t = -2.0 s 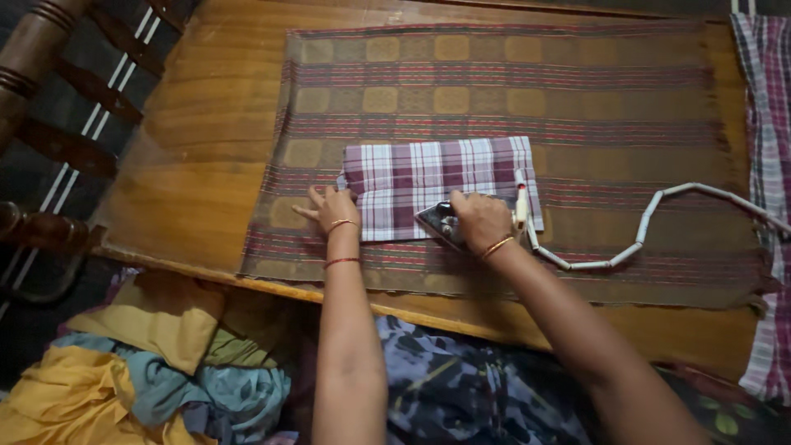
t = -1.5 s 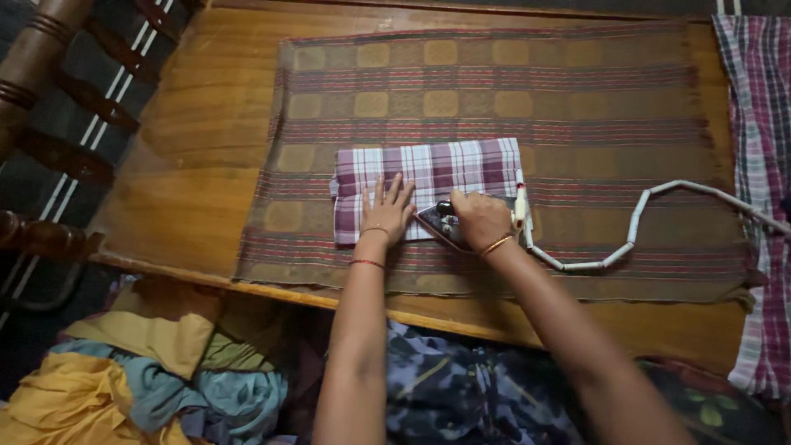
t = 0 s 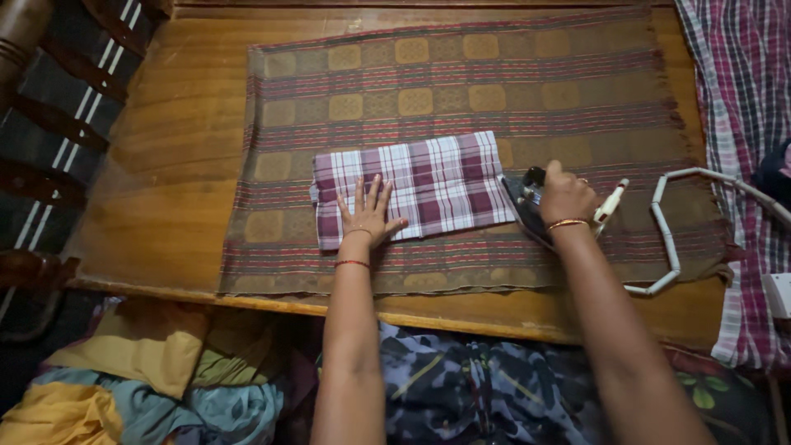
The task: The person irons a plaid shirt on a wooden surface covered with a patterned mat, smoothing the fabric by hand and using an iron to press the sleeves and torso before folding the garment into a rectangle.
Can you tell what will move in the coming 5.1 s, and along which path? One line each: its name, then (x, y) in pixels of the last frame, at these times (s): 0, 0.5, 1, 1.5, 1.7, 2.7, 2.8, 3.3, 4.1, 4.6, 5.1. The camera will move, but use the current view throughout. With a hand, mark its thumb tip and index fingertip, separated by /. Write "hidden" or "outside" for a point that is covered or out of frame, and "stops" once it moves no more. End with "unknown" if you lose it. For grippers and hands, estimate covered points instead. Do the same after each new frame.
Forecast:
maroon and white plaid shirt: (414, 189) (414, 189) (414, 189) (414, 189) (414, 189) (414, 189) (414, 189) (410, 184) (361, 161) (381, 170) (429, 182)
black and steel corded iron: (551, 208) (565, 210) (564, 182) (569, 164) (580, 167) (606, 200) stops
left hand: (408, 221)/(389, 181) (408, 220)/(387, 179) (422, 221)/(399, 178) (423, 223)/(398, 181) (422, 222)/(399, 179) (447, 234)/(430, 209) (442, 232)/(425, 212) (436, 220)/(415, 200) (324, 160)/(344, 158) (264, 230)/(276, 195) (314, 186)/(331, 182)
right hand: (554, 175)/(554, 175) (573, 175)/(574, 176) (572, 148)/(575, 153) (583, 129)/(586, 132) (592, 134)/(597, 134) (602, 167)/(617, 149) (557, 164)/(572, 137) (486, 170)/(508, 156) (409, 144)/(403, 133) (455, 151)/(451, 156) (510, 153)/(501, 158)

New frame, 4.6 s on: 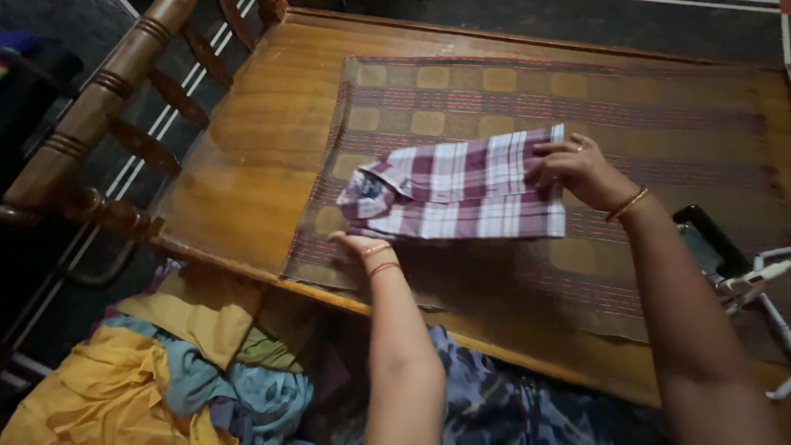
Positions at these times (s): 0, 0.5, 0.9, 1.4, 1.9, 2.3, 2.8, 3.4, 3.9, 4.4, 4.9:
maroon and white plaid shirt: (457, 188) (501, 208) (500, 216) stops
left hand: (328, 225)/(345, 195) (386, 193)/(400, 192) (410, 204)/(385, 189) (439, 233)/(429, 219) (437, 234)/(437, 219) (441, 235)/(441, 217) (452, 232)/(449, 219) (454, 222)/(447, 212) (446, 224)/(432, 196) (431, 219)/(410, 184) (441, 208)/(426, 190)
right hand: (540, 182)/(535, 186) (589, 193)/(579, 196) (581, 223)/(568, 207) (533, 215)/(538, 198) (531, 214)/(536, 198) (473, 227)/(473, 208) (470, 224)/(467, 216) (467, 229)/(458, 220) stops

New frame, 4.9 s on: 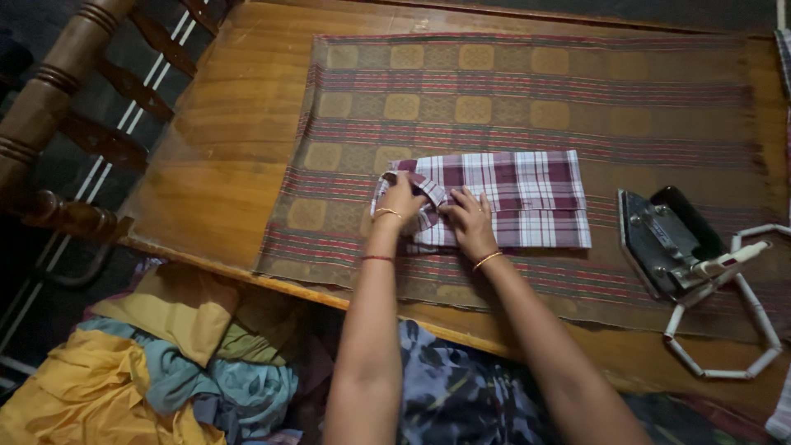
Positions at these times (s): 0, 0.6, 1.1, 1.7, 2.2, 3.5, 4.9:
black and steel corded iron: (670, 242) (670, 242) (668, 237) (649, 208) (628, 197) (524, 166) (476, 164)
left hand: (422, 198)/(405, 179) (433, 193)/(429, 183) (517, 227)/(514, 200) (585, 251)/(578, 207) (547, 248)/(528, 200) (452, 229)/(446, 202) (449, 232)/(449, 202)
right hand: (449, 219)/(442, 210) (562, 194)/(558, 180) (663, 203)/(682, 199) (639, 175)/(655, 171) (610, 160)/(633, 161) (501, 163)/(501, 142) (449, 158)/(457, 131)

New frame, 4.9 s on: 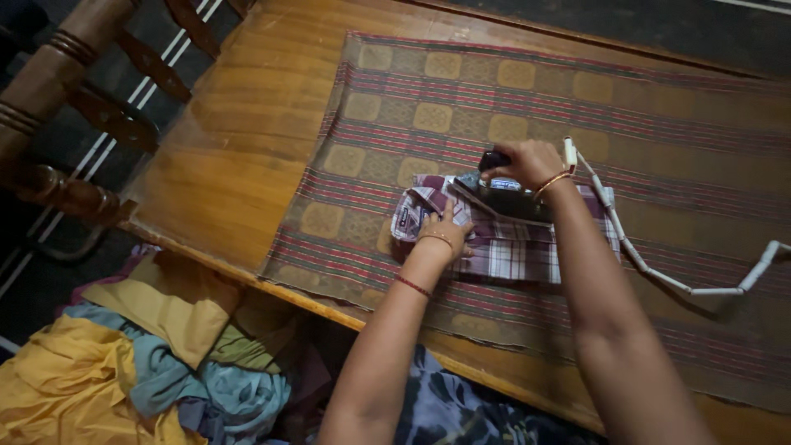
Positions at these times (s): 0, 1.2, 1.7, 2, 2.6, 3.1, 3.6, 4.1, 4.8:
black and steel corded iron: (514, 190) (476, 183) (469, 182) (470, 181) (468, 180) (481, 182) (508, 186) (549, 195) (618, 196)
left hand: (471, 254)/(474, 223) (469, 259)/(467, 231) (468, 254)/(464, 234) (468, 253)/(466, 235) (472, 246)/(466, 232) (463, 243)/(466, 237) (461, 231)/(466, 232) stops
right hand: (483, 179)/(494, 151) (446, 180)/(453, 153) (437, 174)/(450, 154) (438, 167)/(455, 148) (437, 169)/(456, 148) (446, 167)/(463, 149) (475, 173)/(491, 155) (517, 180)/(531, 157) (594, 169)/(621, 156)

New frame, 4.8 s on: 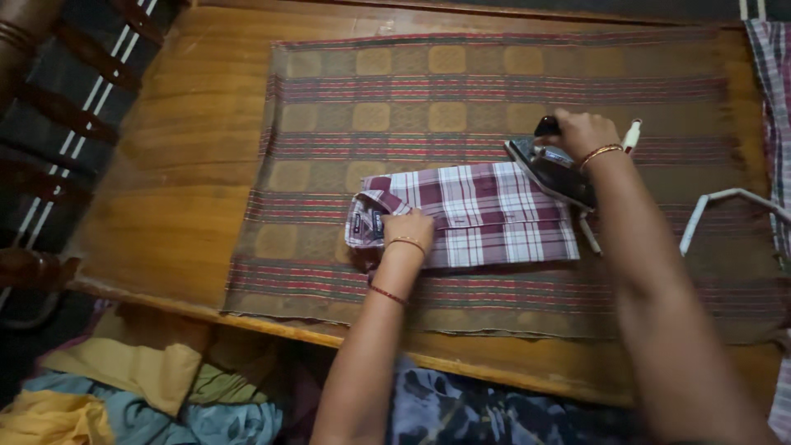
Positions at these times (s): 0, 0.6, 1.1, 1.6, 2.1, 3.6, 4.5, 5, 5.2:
black and steel corded iron: (562, 166) (570, 154) (555, 143) (596, 172) (624, 219) (541, 252) (500, 263) (472, 260) (468, 261)
left hand: (423, 227)/(424, 228) (422, 228)/(422, 228) (422, 225)/(422, 228) (419, 226)/(420, 227) (412, 237)/(416, 227) (406, 239)/(392, 216) (407, 236)/(393, 235) (406, 237)/(395, 234) (406, 236)/(395, 229)
right hand: (536, 143)/(559, 126) (547, 123)/(575, 111) (533, 111)/(558, 100) (581, 132)/(609, 132) (604, 178)/(638, 176) (526, 238)/(528, 225) (478, 252)/(487, 237) (452, 258)/(458, 249) (448, 262)/(454, 251)

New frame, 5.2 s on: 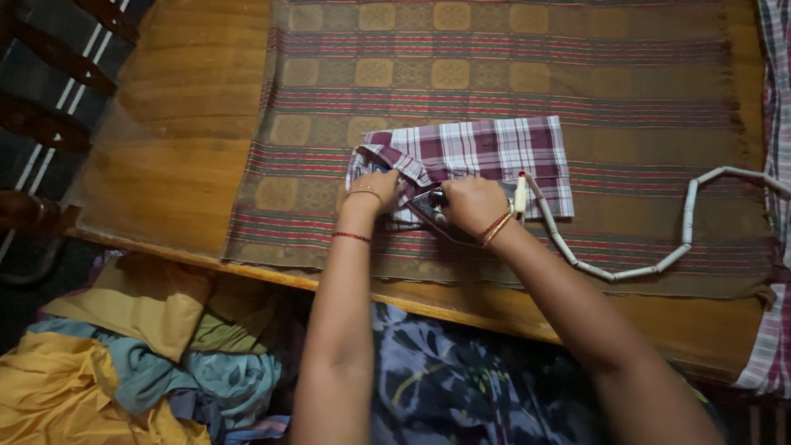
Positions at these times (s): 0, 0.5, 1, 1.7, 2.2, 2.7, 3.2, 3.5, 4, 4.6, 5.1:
black and steel corded iron: (465, 208) (448, 214) (444, 216) (474, 210) (494, 207) (484, 203) (477, 199) (474, 200) (523, 210) (575, 215) (606, 223)
left hand: (404, 187)/(393, 181) (403, 188)/(396, 177) (391, 204)/(388, 182) (391, 195)/(397, 188) (402, 185)/(402, 179) (410, 179)/(393, 159) (401, 178)/(399, 157) (408, 172)/(415, 165) (411, 179)/(414, 177) (430, 189)/(429, 179) (431, 184)/(428, 184)
right hand: (445, 208)/(451, 198) (431, 214)/(435, 207) (428, 212)/(431, 209) (460, 195)/(464, 195) (482, 186)/(486, 186) (473, 186)/(476, 185) (466, 183)/(470, 179) (460, 185)/(465, 181) (502, 187)/(516, 183) (575, 181)/(580, 179) (602, 192)/(612, 188)

